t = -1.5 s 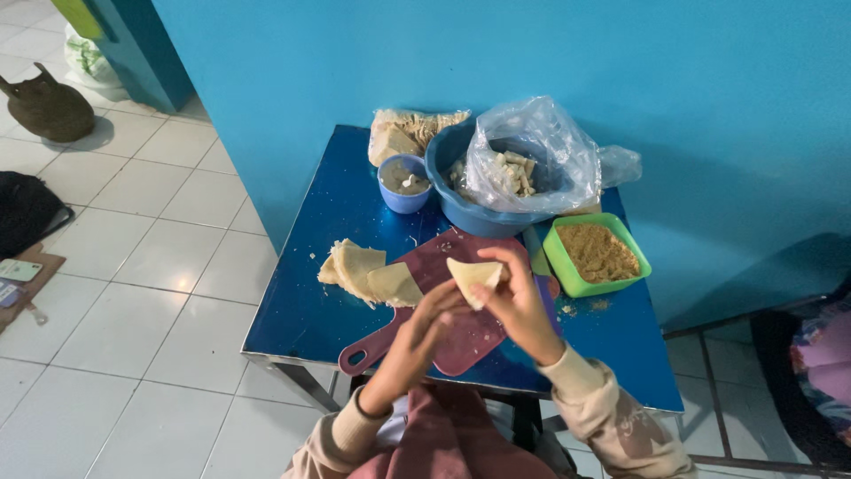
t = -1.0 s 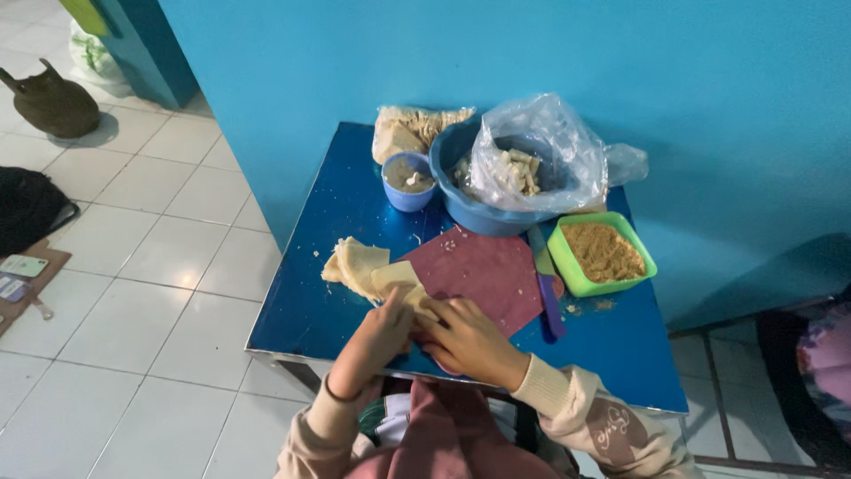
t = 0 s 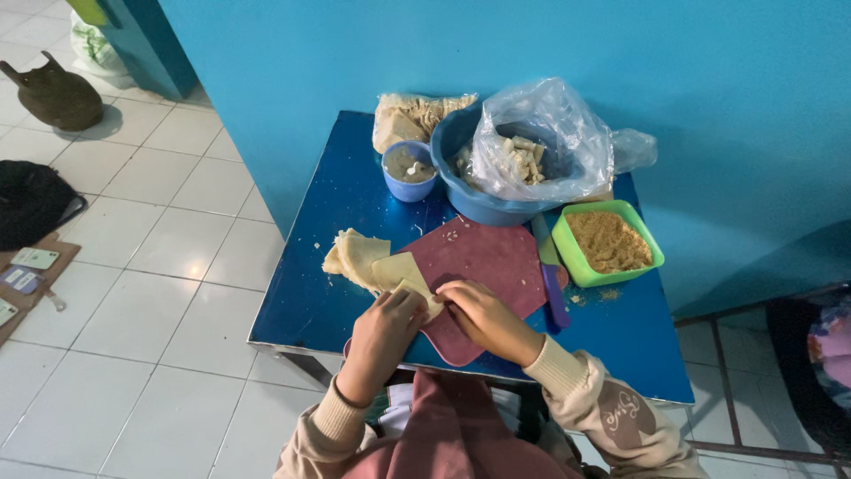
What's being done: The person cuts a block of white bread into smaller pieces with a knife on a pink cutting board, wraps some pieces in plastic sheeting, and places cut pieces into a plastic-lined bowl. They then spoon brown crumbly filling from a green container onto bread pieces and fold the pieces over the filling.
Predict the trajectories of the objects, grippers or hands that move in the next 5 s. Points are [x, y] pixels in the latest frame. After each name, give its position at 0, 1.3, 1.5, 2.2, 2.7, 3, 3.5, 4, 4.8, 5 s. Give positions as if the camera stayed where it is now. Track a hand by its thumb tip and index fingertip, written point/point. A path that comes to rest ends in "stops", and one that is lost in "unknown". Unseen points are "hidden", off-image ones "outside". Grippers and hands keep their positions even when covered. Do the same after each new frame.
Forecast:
small stack of pale triangular wrappers: [420, 301] [403, 309] stops
single thin pale wrapper: hidden [362, 240] [489, 270] [484, 293] stops
small blue cup of paste: [410, 170] [410, 170] [410, 170] [410, 170] [410, 170] [400, 191] [409, 190] [402, 180] [424, 181] [424, 182]
white plastic spoon: [414, 168] [414, 168] [414, 168] [414, 168] [414, 181] [410, 195] [411, 201] [413, 195] [431, 212] [430, 217]
left hand: [425, 315]/[422, 308] [364, 241]/[351, 226] [472, 281]/[474, 273] [480, 319]/[489, 306] [400, 243]/[392, 236] [415, 223]/[360, 157] [425, 222]/[384, 157] [417, 212]/[369, 153] [423, 213]/[405, 172] [419, 212]/[407, 173]
right hand: [450, 309]/[439, 296] [452, 312]/[429, 299] [514, 279]/[502, 262] [435, 210]/[435, 194] [423, 181]/[425, 185] [423, 189]/[425, 187] [409, 202]/[403, 206] [427, 195]/[420, 201] [442, 223]/[425, 219] [448, 223]/[429, 223]

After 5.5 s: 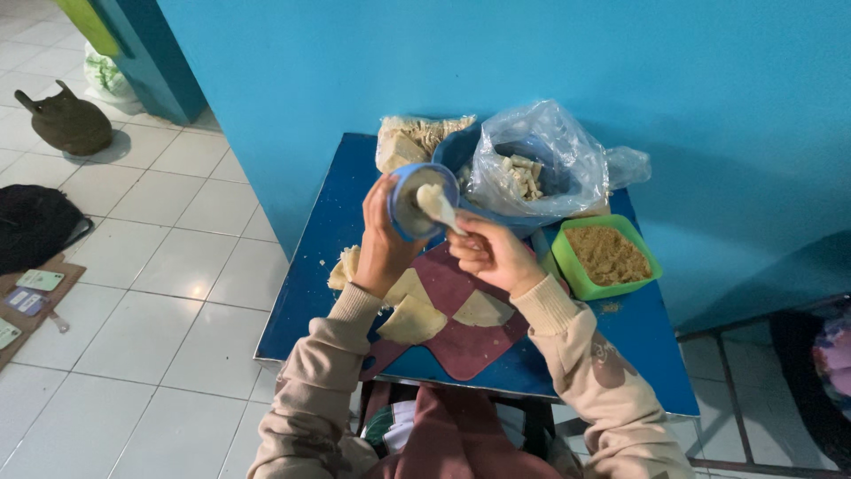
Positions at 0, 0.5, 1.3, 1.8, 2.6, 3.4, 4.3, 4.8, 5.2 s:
small blue cup of paste: [423, 201] [402, 205] stops
white plastic spoon: [440, 209] [580, 277] [703, 321] [662, 288] [522, 296] [504, 286] [494, 290] [497, 283] [490, 298]
purple-handled knife: [543, 251] [543, 251] [650, 288] [647, 304] stops
left hand: [435, 228]/[386, 184] [422, 227]/[368, 171] [437, 260]/[423, 220] [493, 357]/[498, 314] [487, 354]/[491, 335] [484, 350]/[490, 326] stops
right hand: [462, 220]/[456, 224] [563, 315]/[578, 308] [667, 353]/[696, 345] [635, 312]/[664, 310] [545, 319]/[526, 299] [519, 310]/[494, 289] [517, 310]/[503, 293] [519, 308]/[502, 289] [516, 324]/[499, 303]

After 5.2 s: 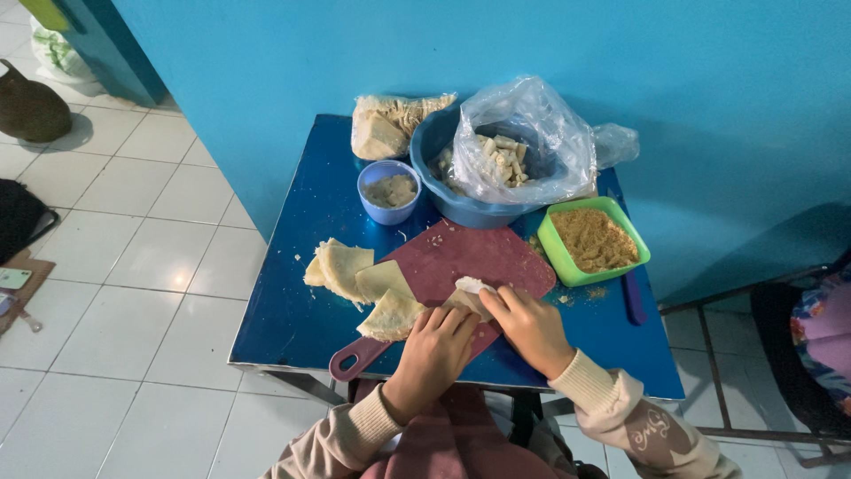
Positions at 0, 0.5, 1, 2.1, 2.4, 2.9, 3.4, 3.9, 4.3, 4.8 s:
white plastic spoon: [476, 286] [480, 284] [517, 265] [521, 274] stops
left hand: [472, 339]/[478, 315] [474, 337]/[478, 314] [471, 335]/[475, 313] [446, 310]/[425, 298] [447, 315]/[425, 299] [449, 314]/[429, 303] [455, 309]/[446, 305] [465, 311]/[455, 296] [462, 312]/[461, 304] [464, 318]/[456, 306]
right hand: [503, 309]/[485, 289] [505, 306]/[490, 288] [530, 288]/[532, 278] [590, 241]/[589, 245] [556, 249]/[556, 252] [465, 313]/[469, 301] [479, 307]/[481, 296] [489, 306]/[495, 300] [480, 303]/[485, 289] [479, 314]/[470, 299]

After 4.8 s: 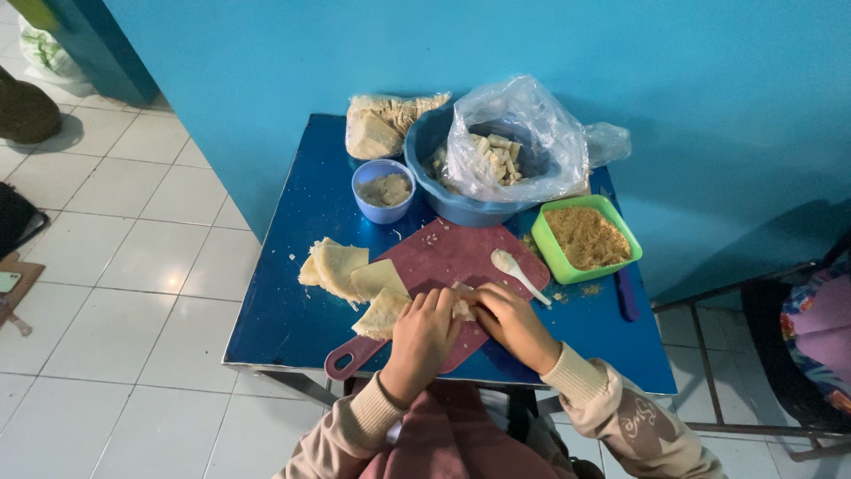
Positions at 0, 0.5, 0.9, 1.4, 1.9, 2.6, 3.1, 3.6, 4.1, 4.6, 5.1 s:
single thin pale wrapper: [464, 302] [464, 300] [462, 296] [460, 295] [462, 291] [453, 262] [446, 242] stops
single thin pale wrapper: hidden hidden hidden hidden hidden hidden hidden hidden [470, 274] [469, 304] [463, 305]
white plastic spoon: [516, 273] [516, 273] [516, 273] [516, 273] [516, 273] [516, 273] [516, 273] [516, 273] [506, 272] [497, 272] [478, 285]
left hand: [460, 317]/[452, 305] [451, 312]/[449, 304] [460, 298]/[451, 296] [453, 299]/[456, 286] [451, 301]/[457, 288] [438, 302]/[441, 260] [418, 312]/[408, 297] [399, 294]/[404, 279] [453, 294]/[462, 272] [453, 323]/[463, 307] [462, 334]/[475, 315]
right hand: [474, 313]/[466, 298] [468, 328]/[467, 303] [468, 298]/[467, 292] [469, 310]/[466, 293] [473, 299]/[470, 285] [463, 304]/[453, 274] [446, 286]/[431, 267] [435, 324]/[415, 309] [490, 279]/[483, 264] [511, 286]/[507, 269] [490, 306]/[466, 290]

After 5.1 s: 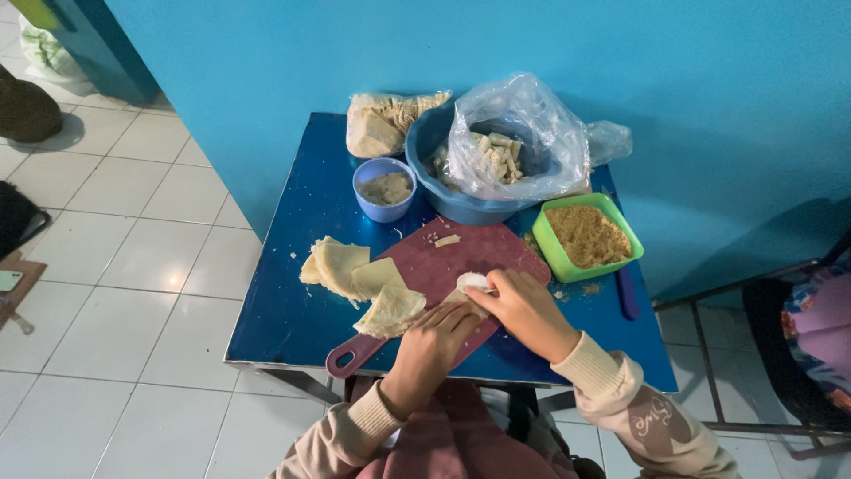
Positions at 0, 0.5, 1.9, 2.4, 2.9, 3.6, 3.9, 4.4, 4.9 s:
white plastic spoon: [479, 283] [474, 280] [501, 261] stops
left hand: [463, 333]/[476, 314] [463, 333]/[477, 314] [447, 317]/[432, 309] [460, 320]/[445, 292] [463, 320]/[443, 292] [459, 312]/[448, 293] [458, 309]/[457, 299] [464, 314]/[461, 306] [463, 314]/[451, 307]
right hand: [491, 304]/[467, 289] [487, 303]/[467, 283] [571, 247]/[570, 242] [540, 255]/[541, 259] [470, 313]/[462, 297] [472, 314]/[475, 297] [489, 308]/[497, 297] [479, 305]/[480, 295] [477, 309]/[473, 298]

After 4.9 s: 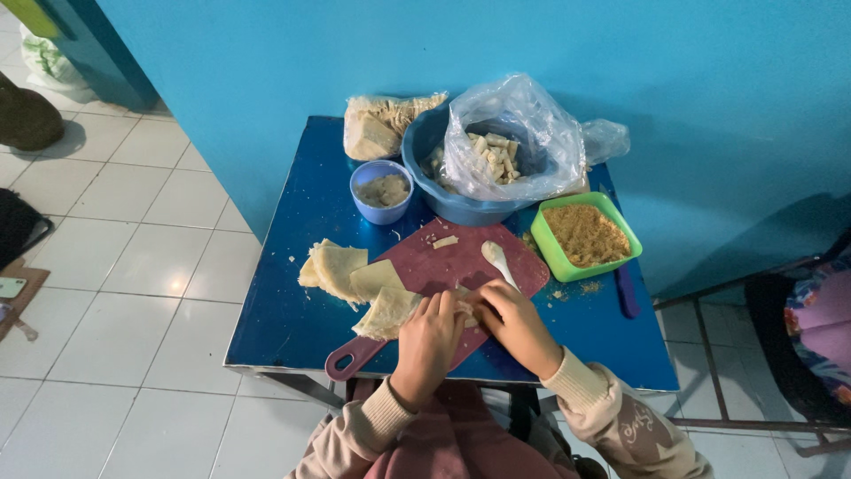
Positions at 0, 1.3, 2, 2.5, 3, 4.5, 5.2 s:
small stack of pale triangular wrappers: [386, 314] [386, 314] [386, 314] [386, 314] [386, 314] [403, 309] [406, 315]
single thin pale wrapper: [465, 307] [466, 302] [464, 301] [461, 303] [462, 297] [455, 258] [455, 258]
left hand: [463, 315]/[451, 308] [451, 312]/[450, 304] [458, 298]/[456, 290] [456, 310]/[459, 289] [458, 297]/[458, 287] [424, 314]/[416, 297] [411, 304]/[407, 289]
right hand: [477, 309]/[473, 299] [467, 329]/[470, 306] [473, 303]/[472, 297] [471, 312]/[469, 295] [472, 300]/[474, 290] [452, 314]/[438, 302] [445, 320]/[426, 305]

